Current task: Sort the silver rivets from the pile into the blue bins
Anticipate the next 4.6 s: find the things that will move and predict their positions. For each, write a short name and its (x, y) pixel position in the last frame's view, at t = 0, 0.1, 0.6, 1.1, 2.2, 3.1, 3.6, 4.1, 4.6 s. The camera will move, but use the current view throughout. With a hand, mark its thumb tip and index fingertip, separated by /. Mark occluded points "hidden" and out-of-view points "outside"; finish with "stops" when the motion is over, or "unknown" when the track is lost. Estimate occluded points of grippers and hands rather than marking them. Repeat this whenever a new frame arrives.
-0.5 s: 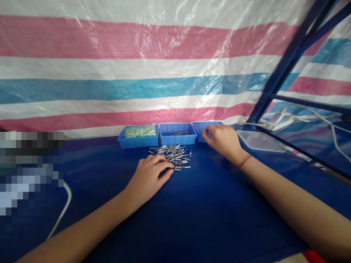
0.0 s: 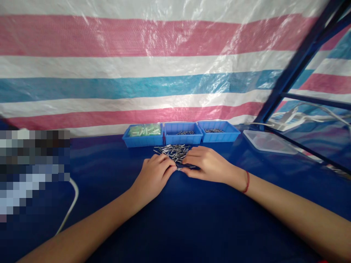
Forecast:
silver rivet: (179, 169) (179, 169) (178, 162) (178, 162) (180, 163) hidden hidden hidden hidden
silver rivet: hidden hidden (178, 172) (178, 172) (178, 172) (178, 172) (178, 165) stops
right hand: (183, 171)/(185, 168) (183, 169)/(184, 170) (185, 163)/(186, 168) (182, 166)/(181, 170) (185, 163)/(187, 168) (220, 126)/(222, 129) (181, 169)/(179, 172) stops

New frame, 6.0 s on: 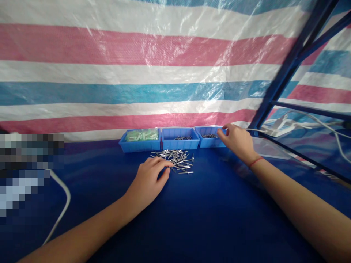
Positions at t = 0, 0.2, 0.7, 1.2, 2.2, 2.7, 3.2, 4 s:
silver rivet: hidden hidden hidden (175, 160) (173, 167) (193, 145) hidden hidden
left hand: (168, 168)/(174, 166) (169, 168)/(172, 163) (167, 163)/(169, 165) (168, 162)/(171, 164) (172, 169)/(173, 168) (174, 171)/(177, 162) (173, 173)/(178, 171) (171, 166)/(173, 167)
right hand: (221, 129)/(223, 129) (215, 131)/(215, 131) (193, 150)/(192, 154) (182, 159)/(179, 162) (180, 167)/(179, 169) (193, 143)/(193, 148) (208, 133)/(206, 137) (176, 167)/(175, 167)

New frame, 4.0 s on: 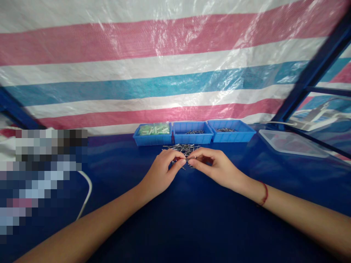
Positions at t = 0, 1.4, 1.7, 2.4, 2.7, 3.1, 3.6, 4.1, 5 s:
silver rivet: hidden hidden hidden (186, 158) (186, 161) (189, 162) (185, 160) (196, 145) hidden
silver rivet: hidden hidden hidden hidden (182, 180) (182, 180) (182, 180) (182, 180) (190, 167)
left hand: (184, 160)/(185, 161) (181, 161)/(184, 161) (173, 163)/(180, 159) (181, 159)/(183, 160) (182, 161)/(183, 163) (187, 166)/(189, 166) (183, 163)/(184, 162) (188, 169)/(186, 160) (186, 166)/(187, 167)
right hand: (189, 162)/(187, 161) (232, 121)/(231, 125) (231, 123)/(225, 127) (193, 162)/(191, 157) (189, 163)/(189, 164) (190, 163)/(189, 163) (192, 162)/(189, 162) (197, 149)/(195, 153) (192, 172)/(190, 172)

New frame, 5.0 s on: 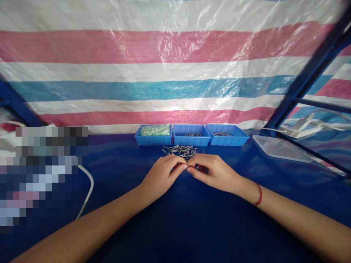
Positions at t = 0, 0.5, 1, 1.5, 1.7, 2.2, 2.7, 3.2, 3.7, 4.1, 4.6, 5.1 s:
silver rivet: (189, 167) (186, 162) (186, 162) (189, 160) (209, 139) hidden hidden hidden hidden hidden hidden hidden
silver rivet: hidden hidden hidden hidden hidden hidden (187, 167) (188, 165) (187, 161) (187, 156) (197, 153) hidden
left hand: (185, 166)/(186, 166) (183, 161)/(182, 160) (182, 161)/(183, 160) (183, 161)/(184, 163) (182, 160)/(182, 152) (196, 182)/(200, 177) (186, 170)/(188, 172) (187, 167)/(187, 160) (184, 162)/(184, 162) (182, 160)/(183, 159) (181, 160)/(183, 152) (173, 164)/(171, 164)
right hand: (190, 171)/(189, 171) (188, 165)/(188, 170) (188, 163)/(188, 164) (193, 163)/(193, 166) (211, 140)/(210, 142) (225, 130)/(224, 126) (195, 163)/(189, 163) (190, 168)/(185, 168) (188, 166)/(184, 169) (192, 159)/(189, 158) (200, 155)/(199, 157) (220, 134)/(220, 129)

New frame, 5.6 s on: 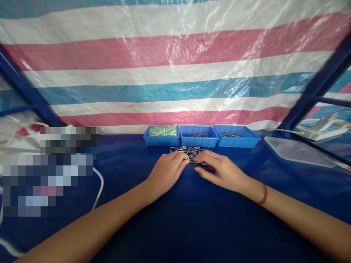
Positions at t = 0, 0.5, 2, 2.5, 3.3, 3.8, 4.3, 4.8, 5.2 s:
silver rivet: (191, 162) (198, 168) (198, 163) (238, 125) hidden hidden hidden hidden hidden
silver rivet: hidden hidden hidden hidden (195, 165) (195, 165) (195, 162) (197, 163) (240, 123)
left hand: (187, 162)/(188, 163) (196, 168)/(197, 168) (191, 161)/(192, 163) (183, 159)/(181, 159) (193, 165)/(194, 165) (193, 165)/(193, 166) (191, 162)/(191, 162) (193, 165)/(195, 166) (192, 168)/(199, 158)
right hand: (199, 169)/(194, 164) (199, 171)/(198, 174) (202, 167)/(201, 167) (240, 127)/(238, 126) (195, 167)/(193, 170) (195, 169)/(194, 172) (199, 164)/(198, 166) (201, 167)/(200, 168) (240, 126)/(239, 125)

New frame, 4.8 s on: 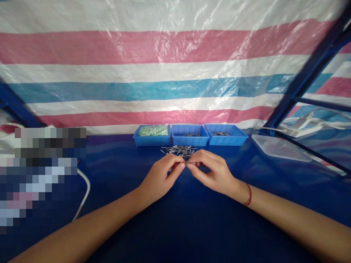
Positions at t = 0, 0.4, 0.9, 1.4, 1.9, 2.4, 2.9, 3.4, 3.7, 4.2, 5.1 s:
silver rivet: (186, 163) (229, 123) hidden hidden hidden hidden hidden hidden hidden hidden hidden
silver rivet: hidden hidden (184, 164) (182, 161) (179, 165) (182, 161) (186, 156) hidden hidden hidden hidden
left hand: (183, 165)/(185, 166) (182, 168)/(189, 157) (181, 166)/(183, 168) (178, 162)/(182, 155) (184, 166)/(185, 158) (182, 164)/(182, 163) (182, 163)/(180, 156) (177, 164)/(177, 160) (176, 162)/(176, 166) (179, 162)/(180, 161) (178, 160)/(179, 161)
right hand: (190, 167)/(189, 168) (228, 125)/(227, 124) (202, 145)/(200, 140) (186, 164)/(184, 161) (188, 163)/(187, 165) (190, 162)/(188, 162) (190, 158)/(188, 160) (233, 128)/(230, 129) (208, 138)/(206, 141) (186, 165)/(182, 166) (188, 160)/(186, 161)

